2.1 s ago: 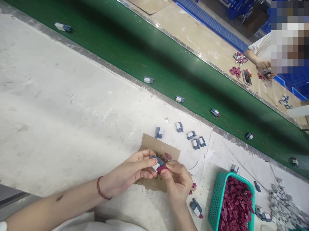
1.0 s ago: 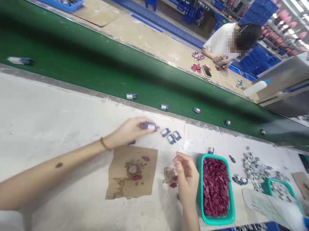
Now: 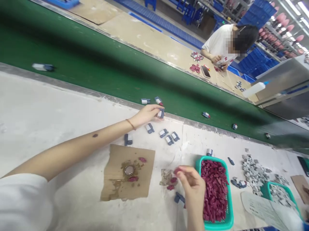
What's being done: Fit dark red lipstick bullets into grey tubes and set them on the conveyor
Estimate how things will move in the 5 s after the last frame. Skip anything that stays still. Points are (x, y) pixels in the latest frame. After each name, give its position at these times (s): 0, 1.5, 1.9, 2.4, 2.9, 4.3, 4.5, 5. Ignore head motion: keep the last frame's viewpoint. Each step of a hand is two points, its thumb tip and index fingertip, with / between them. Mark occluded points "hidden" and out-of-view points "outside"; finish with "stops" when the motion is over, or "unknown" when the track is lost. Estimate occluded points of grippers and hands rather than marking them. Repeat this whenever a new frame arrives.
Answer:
grey lipstick tube: (160, 114) (116, 173) (125, 175) (151, 111) (159, 107) stops
grey lipstick tube: (145, 101) (145, 101) (145, 101) (145, 101) (186, 116) (104, 155) (104, 155) (110, 161)
dark red lipstick bullet: (177, 171) (124, 172) (133, 175) (158, 113) (164, 109) stops
dark red lipstick bullet: hidden hidden hidden hidden hidden (123, 166) (116, 168) (134, 166)
left hand: (160, 110)/(165, 111) (127, 181)/(134, 168) (131, 181)/(138, 171) (151, 112)/(149, 107) (185, 118)/(186, 113) (115, 158)/(115, 154) (116, 161)/(119, 154) (120, 167)/(123, 164)
right hand: (177, 171)/(177, 169) (132, 173)/(132, 174) (136, 176)/(134, 178) (210, 183)/(207, 181) (210, 184)/(204, 183) (132, 169)/(128, 171) (125, 170)/(120, 171) (144, 166)/(139, 170)

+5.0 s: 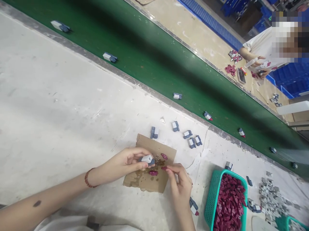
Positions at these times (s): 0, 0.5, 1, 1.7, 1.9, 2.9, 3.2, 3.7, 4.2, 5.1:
grey lipstick tube: (147, 160) (147, 170) (150, 171) (198, 109) (205, 112) stops
grey lipstick tube: (177, 96) (177, 96) (177, 96) (177, 96) (177, 96) (149, 137) (147, 145) (150, 154) (145, 154) (151, 160)
dark red lipstick bullet: (164, 168) (156, 171) (158, 172) (206, 113) (209, 112) stops
dark red lipstick bullet: hidden hidden hidden hidden hidden (161, 179) (156, 171) (173, 169) (167, 166) (159, 164)
left hand: (151, 165)/(151, 161) (150, 174)/(153, 173) (152, 173)/(152, 176) (185, 100)/(183, 98) (203, 117)/(206, 111) (159, 129)/(154, 130) (152, 149)/(151, 139) (153, 160)/(153, 154) (148, 156)/(148, 147) (152, 162)/(147, 156)
right hand: (169, 169)/(164, 170) (161, 170)/(156, 171) (158, 171)/(155, 173) (234, 194)/(227, 186) (228, 186)/(221, 183) (160, 174)/(154, 173) (160, 172)/(153, 171) (175, 169)/(173, 171) (167, 167)/(166, 164) (158, 166)/(154, 162)

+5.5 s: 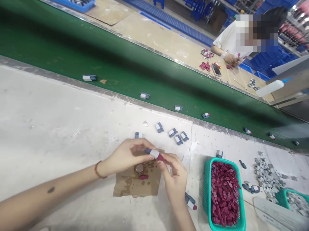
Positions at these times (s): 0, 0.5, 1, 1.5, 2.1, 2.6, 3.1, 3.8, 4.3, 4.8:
grey lipstick tube: (153, 153) (196, 111) stops
grey lipstick tube: (178, 108) (178, 108) (178, 108) (190, 114) (175, 135) (155, 150) (142, 146) (143, 153) (142, 162) (140, 165)
grey lipstick tube: (145, 96) (155, 101) (171, 130) stops
dark red lipstick bullet: (160, 157) (199, 114) stops
dark red lipstick bullet: hidden hidden hidden hidden (229, 197) (153, 178) (129, 169) (145, 157) (143, 154) (133, 155)
left hand: (156, 154)/(155, 150) (162, 103)/(161, 99) (186, 130)/(182, 127) (198, 120)/(199, 117) (197, 143)/(191, 139) (148, 169)/(150, 164) (128, 148)/(129, 145) (132, 155)/(132, 147) (138, 165)/(132, 157) (139, 166)/(132, 159)
right hand: (160, 161)/(158, 155) (217, 188)/(214, 180) (221, 184)/(213, 178) (220, 184)/(214, 184) (218, 194)/(215, 189) (156, 173)/(154, 168) (140, 167)/(137, 173) (157, 155)/(152, 157) (154, 153)/(150, 156) (143, 158)/(139, 161)

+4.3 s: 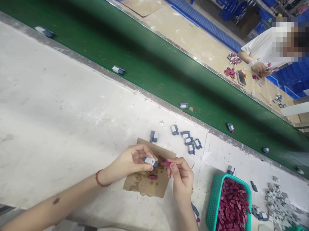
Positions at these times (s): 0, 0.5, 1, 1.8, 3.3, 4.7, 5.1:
grey lipstick tube: (150, 161) (149, 163) (153, 167) (187, 108) (249, 140) stops
grey lipstick tube: (184, 105) (184, 105) (184, 105) (184, 105) (153, 140) (159, 164) (185, 139)
dark red lipstick bullet: (167, 164) (157, 163) (164, 169) hidden (249, 138) stops
dark red lipstick bullet: hidden hidden hidden hidden (153, 169) (165, 165) (198, 145)
left hand: (154, 170)/(148, 159) (155, 170)/(148, 161) (159, 171)/(151, 166) (194, 109)/(193, 105) (158, 146)/(154, 138) (158, 166)/(161, 165) (184, 140)/(184, 137)
right hand: (172, 161)/(165, 162) (160, 163)/(155, 165) (161, 166)/(161, 171) (235, 212)/(227, 202) (154, 169)/(147, 172) (163, 163)/(160, 164) (210, 180)/(203, 175)

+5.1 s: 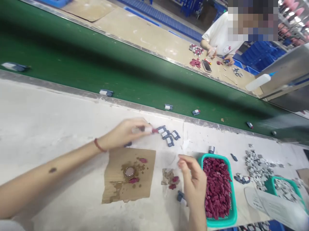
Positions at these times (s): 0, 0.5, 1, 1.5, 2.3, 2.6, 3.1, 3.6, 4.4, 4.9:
grey lipstick tube: (145, 130) (210, 117) stops
grey lipstick tube: (168, 107) (168, 107) (167, 120) (128, 140) (130, 158) (129, 163) (126, 166) (143, 109) (164, 107) (164, 107)
grey lipstick tube: (106, 93) (106, 93) (106, 93) (106, 93) (106, 93) (106, 93) (106, 93) (106, 93) (177, 112) (159, 125)
dark red lipstick bullet: (154, 131) (187, 124) (214, 119) stops
dark red lipstick bullet: hidden hidden (204, 174) (123, 169) (125, 155) (119, 156) (122, 161) (152, 110) (169, 108) (169, 108)
left hand: (151, 132)/(153, 129) (171, 108)/(172, 104) (174, 127)/(170, 120) (118, 138)/(121, 140) (120, 157)/(125, 155) (122, 164)/(127, 161) (126, 166)/(132, 163) (148, 111)/(146, 108) (180, 116)/(180, 113) (163, 130)/(162, 124)
right hand: (183, 161)/(178, 159) (216, 177)/(210, 174) (203, 173)/(200, 168) (132, 170)/(126, 174) (136, 158)/(134, 158) (130, 159)/(130, 158) (132, 163)/(129, 165) (200, 171)/(195, 166) (211, 173)/(204, 169) (209, 170)/(204, 170)

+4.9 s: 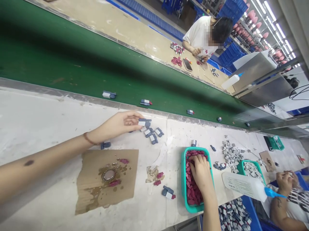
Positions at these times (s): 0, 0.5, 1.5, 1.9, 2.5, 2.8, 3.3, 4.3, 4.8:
grey lipstick tube: (144, 123) (62, 146) (65, 159) (65, 164) (83, 166) (123, 158) (138, 131) (154, 100) (154, 100)
grey lipstick tube: (109, 95) (109, 95) (109, 95) (109, 95) (109, 95) (109, 95) (109, 95) (73, 107) (50, 115)
grey lipstick tube: hidden hidden hidden hidden hidden hidden hidden (118, 96) (96, 120)
dark red lipstick bullet: hidden (153, 159) (97, 164) (87, 162) (97, 164) (131, 157) (143, 132) (159, 99) (159, 99)
dark red lipstick bullet: hidden hidden hidden hidden hidden hidden hidden (170, 159) (115, 167)
left hand: (144, 126)/(143, 120) (92, 143)/(103, 137) (95, 160)/(105, 158) (97, 165)/(109, 164) (104, 166)/(109, 169) (131, 158)/(134, 157) (154, 98)/(151, 95) (122, 97)/(119, 94) (80, 120)/(88, 115)
right hand: (192, 161)/(188, 161) (159, 158)/(159, 160) (113, 155)/(117, 166) (105, 154)/(109, 165) (111, 157)/(111, 171) (139, 154)/(132, 165) (196, 157)/(191, 156) (170, 159)/(170, 152) (118, 168)/(114, 167)

